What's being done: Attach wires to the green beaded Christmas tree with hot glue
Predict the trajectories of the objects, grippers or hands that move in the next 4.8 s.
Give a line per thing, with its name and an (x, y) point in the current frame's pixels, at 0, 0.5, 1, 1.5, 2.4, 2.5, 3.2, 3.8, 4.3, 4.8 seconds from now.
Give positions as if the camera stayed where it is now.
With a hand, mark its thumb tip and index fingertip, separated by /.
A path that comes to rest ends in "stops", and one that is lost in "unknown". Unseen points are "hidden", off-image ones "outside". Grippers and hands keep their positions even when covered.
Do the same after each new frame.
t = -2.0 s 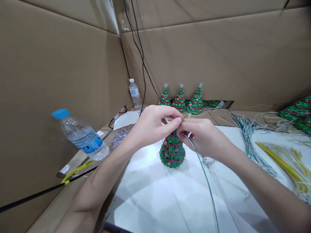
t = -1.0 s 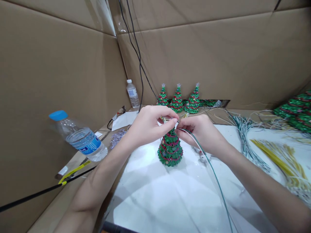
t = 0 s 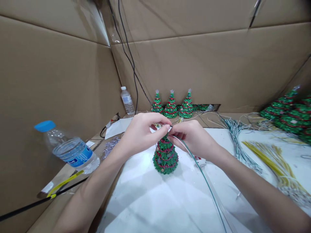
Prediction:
green and white wire pair: (205, 178) (192, 177) (189, 176) (184, 175) (179, 177) (182, 177) (190, 174) (183, 175) (188, 175) (183, 174)

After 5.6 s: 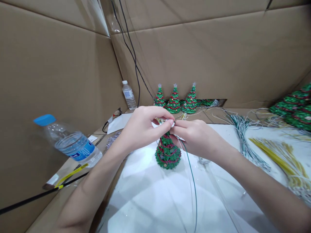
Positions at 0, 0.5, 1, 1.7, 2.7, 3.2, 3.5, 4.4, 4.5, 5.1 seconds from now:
green beaded Christmas tree: (168, 149) (168, 149) (168, 150) (169, 149) (168, 149) (167, 148) (167, 147) (162, 147) (163, 148) (165, 149)
green and white wire pair: (191, 172) (190, 173) (191, 172) (192, 171) (196, 171) (190, 172) (200, 170) (187, 173) (191, 172) (208, 170)
left hand: (170, 123)/(175, 124) (170, 123)/(174, 125) (169, 124)/(175, 126) (170, 123)/(175, 125) (169, 124)/(174, 126) (168, 123)/(173, 125) (168, 119)/(172, 118) (169, 127)/(170, 129) stops
right hand: (174, 134)/(173, 136) (173, 136)/(170, 137) (175, 135)/(174, 137) (172, 136)/(175, 140) (172, 135)/(175, 140) (173, 136)/(173, 139) (175, 135)/(175, 140) (174, 138)/(179, 143) (175, 138)/(181, 142) (175, 137)/(183, 143)

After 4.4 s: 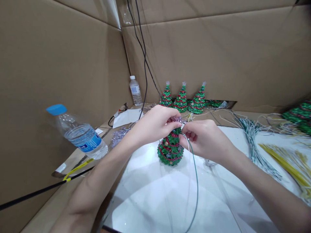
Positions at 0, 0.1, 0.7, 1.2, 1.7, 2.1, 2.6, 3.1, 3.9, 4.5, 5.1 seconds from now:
green beaded Christmas tree: (171, 145) (172, 146) (174, 147) (174, 146) (175, 146) (177, 142) (172, 139) (174, 140) (175, 141) (173, 139) (175, 141)
green and white wire pair: (196, 173) (202, 172) (221, 172) (241, 154) (237, 146) (235, 120) (232, 114) (222, 113) (211, 116) (212, 117) (212, 120)
left hand: (179, 124)/(180, 127) (180, 124)/(179, 127) (180, 124)/(179, 127) (181, 125)/(179, 126) (183, 126)/(181, 127) (182, 117)/(181, 118) (183, 115)/(181, 114) stops
right hand: (183, 137)/(189, 142) (185, 136)/(192, 141) (185, 135)/(193, 142) (191, 134)/(199, 142) (191, 134)/(200, 142) (188, 124)/(189, 125) (190, 119)/(190, 122) (191, 122)/(192, 125) (186, 125)/(186, 125) (187, 124)/(188, 129) (193, 120)/(192, 123)

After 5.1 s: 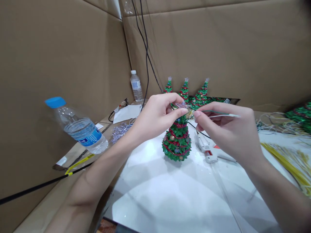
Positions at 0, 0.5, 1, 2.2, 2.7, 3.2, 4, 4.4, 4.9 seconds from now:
green beaded Christmas tree: (177, 137) (176, 135) (175, 134) (176, 138) (175, 139) (169, 149) (175, 153) (178, 156) (177, 152)
green and white wire pair: (216, 116) (209, 119) (201, 117) (190, 125) (189, 127) (188, 140) (197, 139) (196, 141) (197, 138)
wooden-handled awl: hidden hidden hidden (263, 186) (263, 186) (263, 186) (267, 179) (223, 131) (212, 131)
left hand: (186, 111)/(184, 111) (186, 111)/(185, 111) (185, 110)/(184, 110) (188, 111)/(185, 112) (186, 113)/(185, 113) (182, 122)/(181, 125) (186, 123)/(179, 130) (186, 119)/(170, 130) (183, 118)/(172, 131)
right hand: (196, 116)/(195, 119) (193, 121)/(192, 125) (190, 123)/(191, 122) (189, 123)/(192, 124) (185, 129)/(189, 129) (227, 144)/(227, 147) (257, 176)/(253, 181) (205, 121)/(215, 134) (192, 121)/(204, 139)

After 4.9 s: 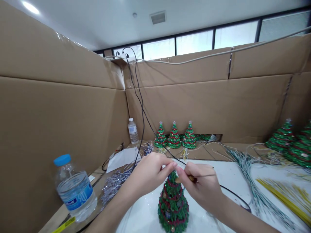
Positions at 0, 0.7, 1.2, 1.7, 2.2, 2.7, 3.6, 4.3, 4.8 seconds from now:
wooden-handled awl: (194, 177) (185, 216) (182, 195) (194, 189) (201, 187) (185, 181) (189, 184) (193, 174) outside
left hand: (175, 165)/(167, 179) (176, 165)/(163, 174) (175, 164)/(162, 173) (175, 164)/(162, 174) stops
right hand: (180, 168)/(192, 186) (180, 209)/(191, 229) (177, 192)/(185, 212) (182, 176)/(194, 197) (183, 172)/(198, 191) (178, 175)/(192, 190) (179, 176)/(193, 192) (187, 166)/(202, 182) outside

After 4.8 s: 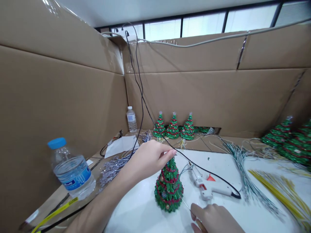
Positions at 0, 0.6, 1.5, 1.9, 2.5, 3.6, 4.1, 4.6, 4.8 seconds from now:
green and white wire pair: (186, 168) (186, 169) (188, 169) (189, 169) (190, 170) (193, 167) stops
white hot glue gun: (206, 186) (206, 186) (206, 186) (207, 185) (218, 158) (230, 188) (220, 184) (217, 185) (215, 185)
right hand: (201, 223)/(195, 220) (207, 226)/(188, 198) (229, 197)/(207, 177) (224, 190)/(207, 179) (228, 156)/(216, 147) (217, 171)/(209, 171) (216, 170)/(209, 172) (217, 170)/(214, 174) (217, 172)/(213, 174)

